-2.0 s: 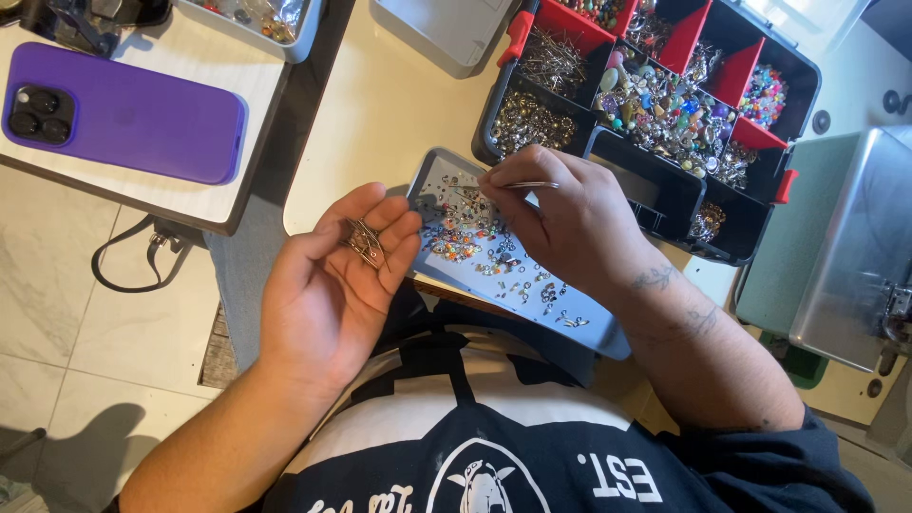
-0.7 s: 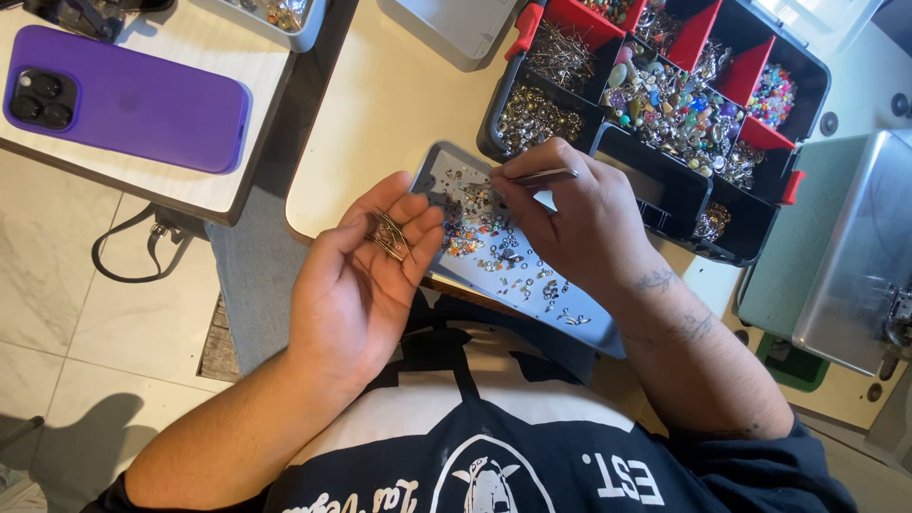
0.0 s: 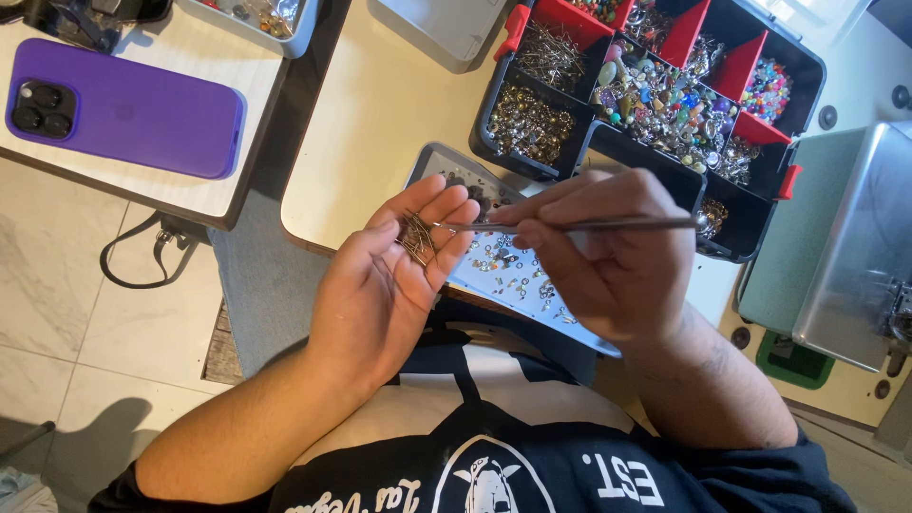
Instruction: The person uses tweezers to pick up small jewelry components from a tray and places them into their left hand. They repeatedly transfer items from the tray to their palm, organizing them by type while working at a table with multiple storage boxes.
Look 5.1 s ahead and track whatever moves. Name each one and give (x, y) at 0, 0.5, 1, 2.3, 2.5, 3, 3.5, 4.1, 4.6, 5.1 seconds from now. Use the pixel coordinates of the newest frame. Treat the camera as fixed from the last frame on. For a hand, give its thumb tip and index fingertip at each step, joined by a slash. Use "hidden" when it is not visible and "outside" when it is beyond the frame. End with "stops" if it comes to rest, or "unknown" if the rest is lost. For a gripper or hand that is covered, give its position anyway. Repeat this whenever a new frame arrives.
metal tweezers: (556, 227) (575, 188) (521, 201) (597, 210) (558, 226) (526, 239) (515, 247) (518, 245) (564, 262) (535, 238)
bunch of metal jewelry pins: (416, 238) (393, 234) (360, 229) (372, 223) (404, 231) (360, 227) (356, 228) (357, 232) (419, 243) (359, 230)
left hand: (396, 220)/(437, 186) (374, 226)/(410, 179) (336, 221)/(368, 178) (352, 215)/(384, 169) (385, 220)/(427, 178) (337, 217)/(372, 173) (333, 218)/(371, 174) (335, 222)/(373, 178) (401, 224)/(447, 187) (330, 213)/(357, 178)
right hand: (526, 228)/(553, 214) (545, 183)/(558, 174) (493, 199)/(509, 195) (574, 206)/(614, 195) (511, 232)/(540, 208) (493, 239)/(508, 237) (482, 246)/(499, 245) (487, 246)/(503, 242) (527, 267)/(557, 246) (505, 243)/(523, 233)

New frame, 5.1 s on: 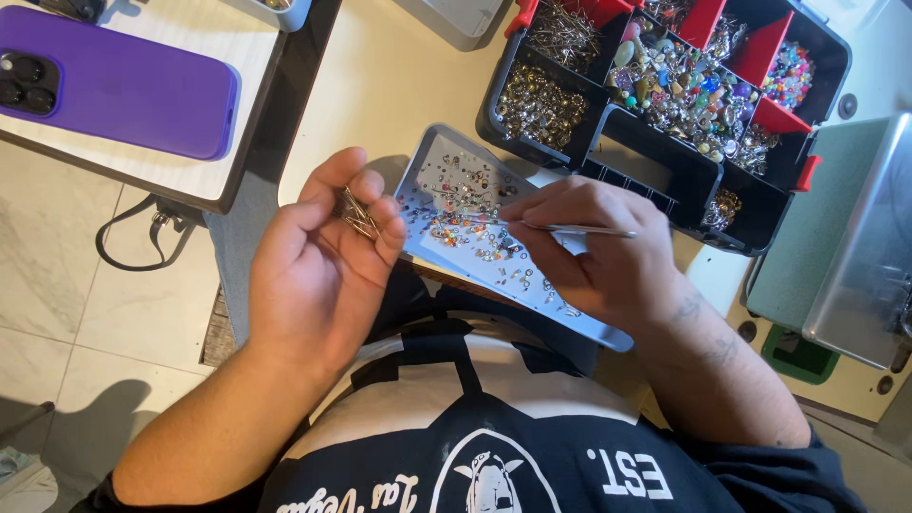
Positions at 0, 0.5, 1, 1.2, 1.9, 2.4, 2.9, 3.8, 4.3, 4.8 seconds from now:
metal tweezers: (544, 227) (513, 229) (513, 229) (515, 231) (520, 233) (539, 251) (516, 237) (544, 222) (504, 212) (565, 214)
bunch of metal jewelry pins: (359, 215) (353, 215) (355, 213) (357, 215) (362, 221) (400, 234) (355, 224) (355, 215) (349, 218) (379, 222)
left hand: (328, 196)/(357, 160) (326, 193)/(358, 163) (332, 202)/(363, 164) (331, 205)/(366, 165) (337, 209)/(373, 172) (397, 224)/(412, 177) (327, 201)/(356, 181) (319, 198)/(359, 161) (313, 201)/(351, 165) (350, 207)/(396, 166)
right hand: (512, 231)/(532, 221) (484, 231)/(494, 223) (481, 230)/(495, 224) (487, 232)/(498, 227) (489, 236)/(504, 227) (484, 255)/(513, 240) (486, 238)/(503, 232) (512, 223)/(533, 207) (472, 212)/(482, 207) (528, 210)/(559, 201)

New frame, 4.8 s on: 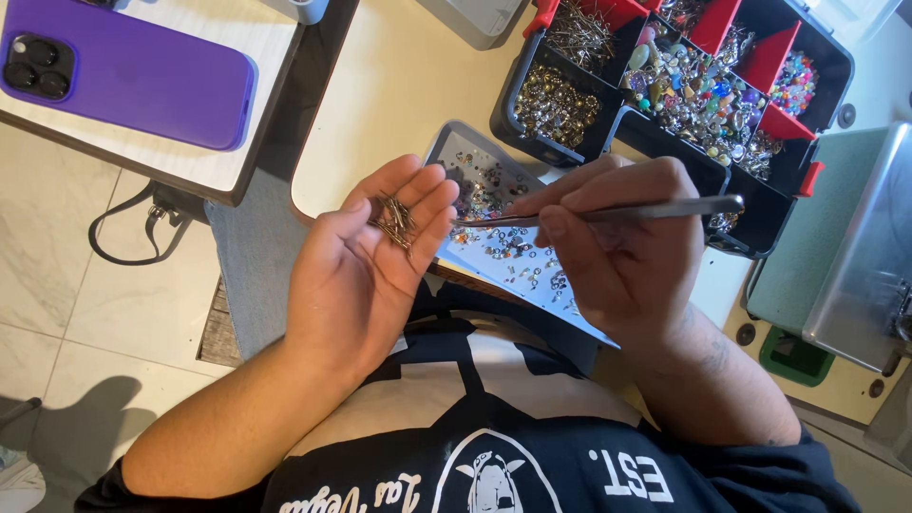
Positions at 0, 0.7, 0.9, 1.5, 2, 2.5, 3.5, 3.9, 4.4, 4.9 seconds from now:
metal tweezers: (587, 215) (518, 188) (513, 189) (577, 195) (556, 194) (521, 204) (540, 184) (513, 190) (597, 195) (526, 185)
bunch of metal jewelry pins: (395, 219) (364, 213) (366, 214) (407, 222) (371, 214) (367, 215) (368, 215) (371, 214) (381, 210) (373, 207)
left hand: (367, 205)/(413, 164) (334, 197)/(372, 157) (334, 197)/(374, 157) (384, 209)/(427, 164) (340, 199)/(375, 164) (337, 198)/(373, 168) (340, 197)/(378, 171) (341, 197)/(379, 171) (355, 198)/(398, 157) (341, 193)/(374, 147)
right hand: (550, 210)/(582, 202) (487, 189)/(501, 186) (481, 190)/(496, 184) (525, 201)/(557, 178) (532, 191)/(552, 183) (489, 211)/(504, 201) (503, 186)/(522, 174) (488, 197)/(499, 186) (553, 196)/(570, 187) (506, 185)/(506, 174)

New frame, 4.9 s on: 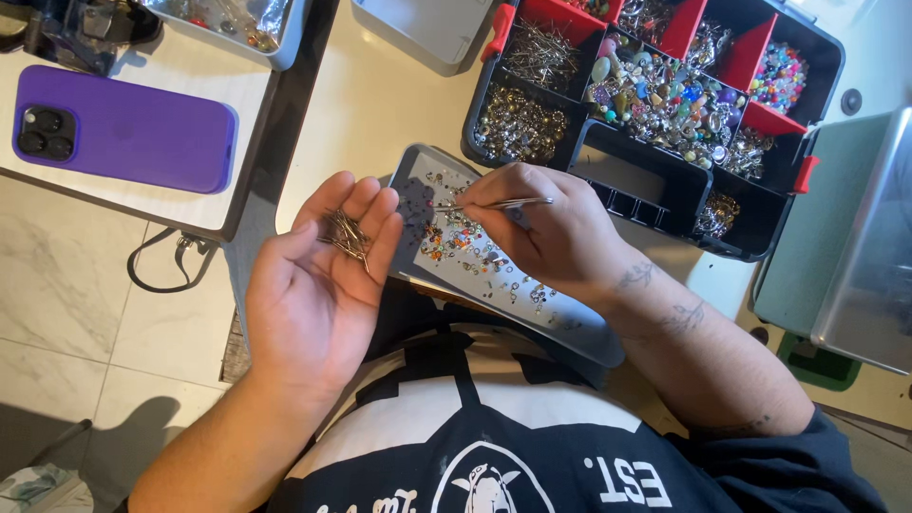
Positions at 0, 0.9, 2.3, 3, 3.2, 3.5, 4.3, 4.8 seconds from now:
metal tweezers: (493, 205) (509, 213) (616, 295) (736, 221) (722, 227) (695, 236) (663, 238) (688, 242)
bunch of metal jewelry pins: (348, 237) (319, 228) (464, 231) hidden hidden hidden hidden hidden
left hand: (315, 226)/(346, 180) (287, 220)/(316, 170) (458, 212)/(494, 183) (546, 48)/(575, 56) (541, 65)/(588, 62) (542, 73)/(602, 48) (584, 109)/(633, 67) (408, 195)/(424, 157)
right hand: (472, 207)/(472, 196) (480, 220)/(489, 207) (558, 287)/(586, 272) (700, 217)/(744, 205) (682, 224)/(728, 210) (661, 230)/(702, 222) (623, 227)/(658, 223) (655, 235)/(681, 227)

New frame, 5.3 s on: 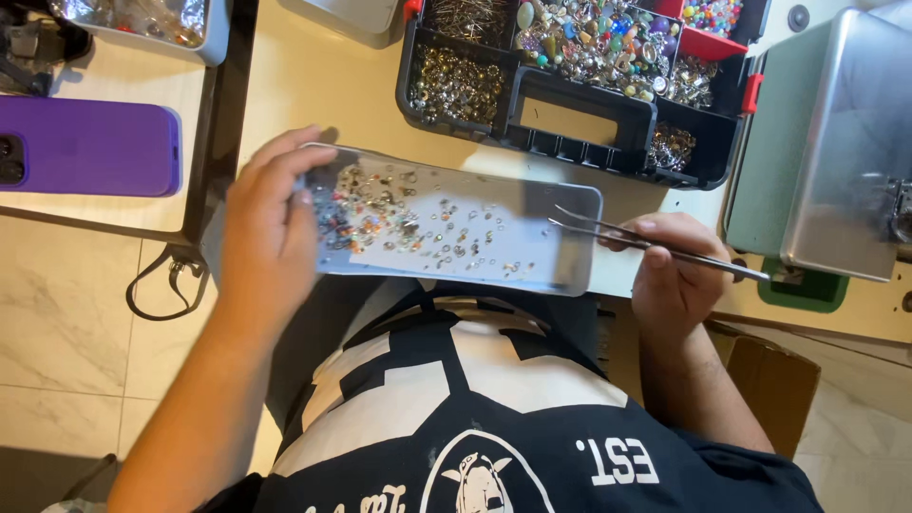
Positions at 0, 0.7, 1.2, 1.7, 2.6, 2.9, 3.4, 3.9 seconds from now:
metal tweezers: (653, 248) (630, 255) (599, 254) (596, 228) (600, 236) (623, 227) (586, 237) (580, 273)
light blue tray of beads and findings: (447, 222) (457, 210) (465, 201) (468, 200) (478, 209) stops
left hand: (296, 198)/(331, 154) (300, 185)/(331, 144) (318, 173)/(348, 138) (314, 171)/(338, 149) (312, 190)/(336, 175) (256, 246)/(270, 217) (288, 236)/(310, 216) (416, 193)/(472, 168)
right hand: (658, 248)/(641, 225) (635, 267)/(611, 231) (582, 244)/(582, 237) (578, 227)/(587, 218) (582, 238)/(585, 232) (604, 230)/(611, 221) (568, 238)/(574, 234) (578, 289)/(566, 266)

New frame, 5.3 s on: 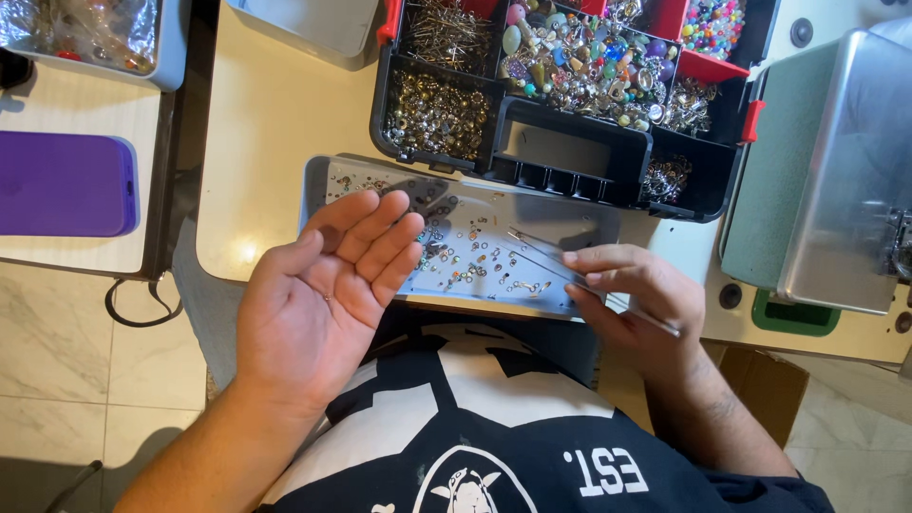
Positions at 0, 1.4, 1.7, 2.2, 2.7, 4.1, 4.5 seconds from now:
metal tweezers: (593, 288) (578, 287) (563, 279) (575, 313) (551, 269) (547, 260) (538, 293)
few tiny gold jewelry findings: hidden hidden (327, 286) (370, 290) (325, 286) (337, 289) (371, 290)
left hand: (322, 238)/(369, 200) (335, 242)/(348, 192) (342, 246)/(350, 182) (379, 236)/(423, 198) (314, 234)/(346, 186) (340, 241)/(375, 206) (378, 240)/(426, 202)
right hand: (568, 293)/(588, 283) (544, 285)/(569, 284) (539, 274)/(556, 279) (542, 311)/(570, 309) (525, 267)/(540, 271) (524, 252)/(539, 260) (513, 303)/(540, 288)

